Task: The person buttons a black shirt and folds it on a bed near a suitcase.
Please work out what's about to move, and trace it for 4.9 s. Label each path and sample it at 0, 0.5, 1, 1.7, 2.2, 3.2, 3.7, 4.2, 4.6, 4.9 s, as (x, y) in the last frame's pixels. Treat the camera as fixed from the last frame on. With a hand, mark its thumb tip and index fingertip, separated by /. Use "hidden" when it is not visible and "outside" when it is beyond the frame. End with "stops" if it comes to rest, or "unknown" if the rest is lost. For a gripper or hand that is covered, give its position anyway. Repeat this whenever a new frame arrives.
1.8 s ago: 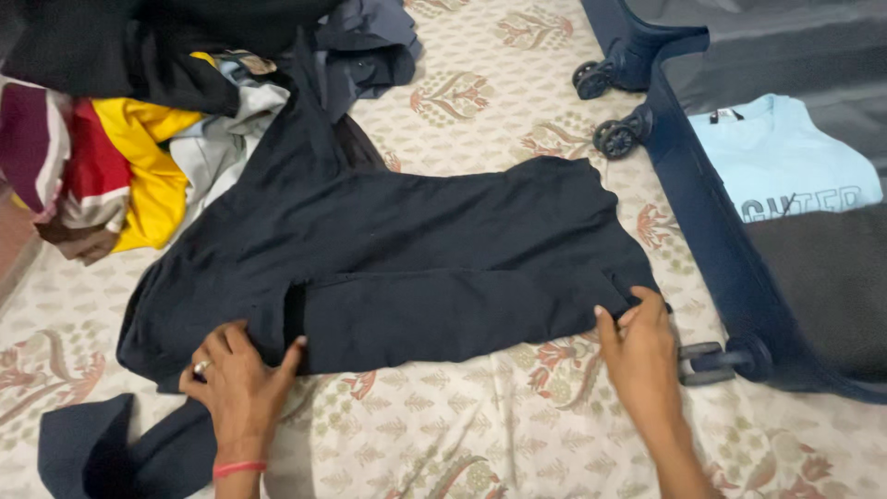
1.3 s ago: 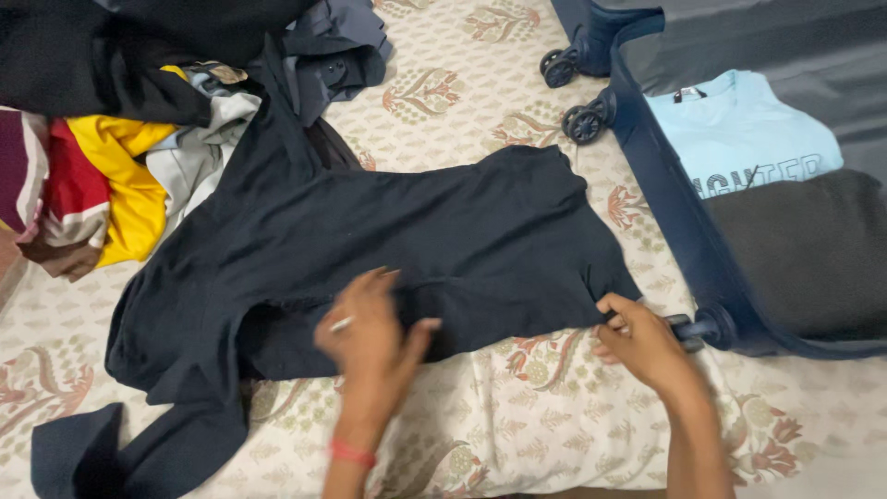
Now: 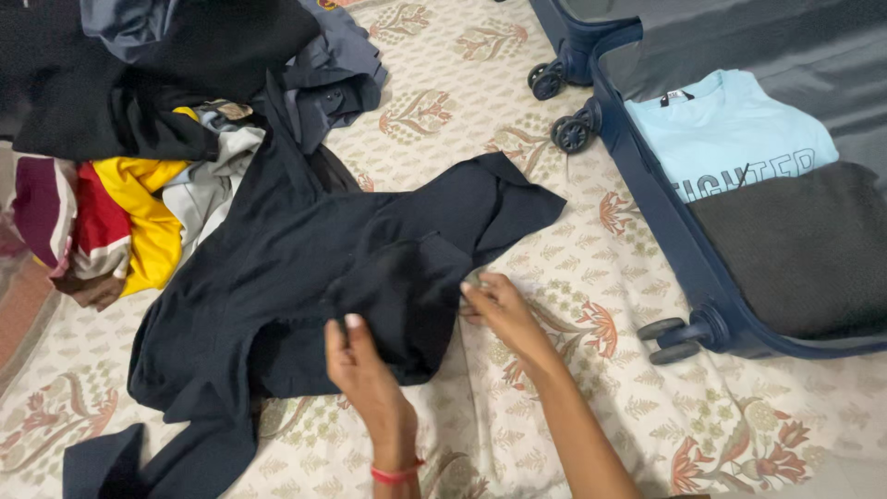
black long-sleeved shirt: (346, 270) (384, 285) (387, 298) (389, 301) (394, 299) (399, 296) (377, 311) (408, 313) (405, 324) (408, 321)
left hand: (344, 331)/(365, 344) (599, 418)/(603, 384) (617, 433)/(620, 406) (631, 436)/(628, 409) (616, 410)/(621, 411) (289, 371)/(275, 321) outside/(193, 477) (198, 417)/(195, 421) outside (208, 415)/(164, 437)
right hand: (468, 286)/(471, 279) (560, 237)/(538, 249) (571, 233)/(550, 229) (576, 211)/(571, 218) (573, 176)/(586, 173) (479, 355)/(495, 341) (583, 405)/(565, 376) (615, 388)/(609, 364) (603, 388)/(602, 370) (590, 395)/(584, 369)

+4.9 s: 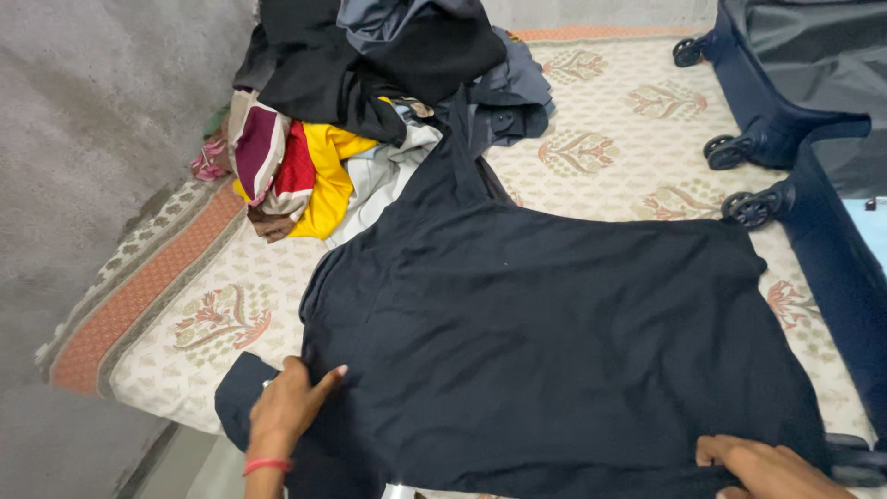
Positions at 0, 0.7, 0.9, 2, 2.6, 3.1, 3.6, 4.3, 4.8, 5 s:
black long-sleeved shirt: (534, 347) (525, 338) (519, 329) (521, 302) (529, 300) (543, 298) (537, 306) (534, 311) (508, 310) (505, 310)
left hand: (338, 374)/(296, 381) (278, 406)/(285, 415) (293, 336)/(293, 352) (346, 282)/(314, 268) (334, 360)/(306, 329) (413, 233)/(418, 204) (321, 311)/(312, 311) (307, 332)/(298, 346) (285, 357)/(270, 373) (305, 353)/(257, 350)
right hand: (717, 489)/(710, 457) (748, 459)/(739, 438) (748, 406)/(753, 392) (734, 338)/(747, 332) (627, 388)/(644, 339) (631, 386)/(648, 342) (706, 361)/(752, 333) (731, 382)/(772, 385) (738, 395)/(762, 400) (737, 402)/(765, 398)

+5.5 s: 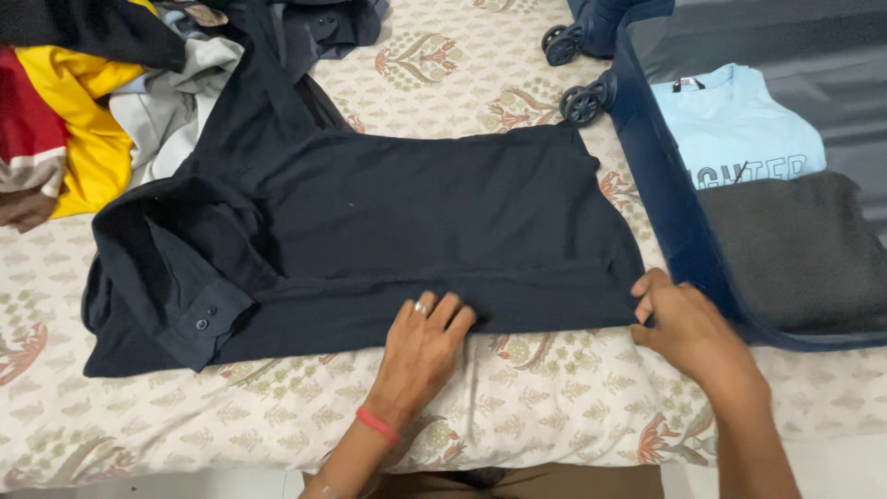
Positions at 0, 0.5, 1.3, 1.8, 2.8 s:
black long-sleeved shirt: (371, 249) (376, 246) (377, 251) (385, 252) (351, 235)
left hand: (450, 333)/(466, 316) (499, 339)/(504, 327) (568, 251)/(567, 240) (564, 260)/(573, 244) (394, 239)/(387, 231)
right hand: (630, 325)/(642, 290) (584, 278)/(596, 262) (620, 275)/(616, 272) (559, 274)/(569, 234) (446, 238)/(388, 288)

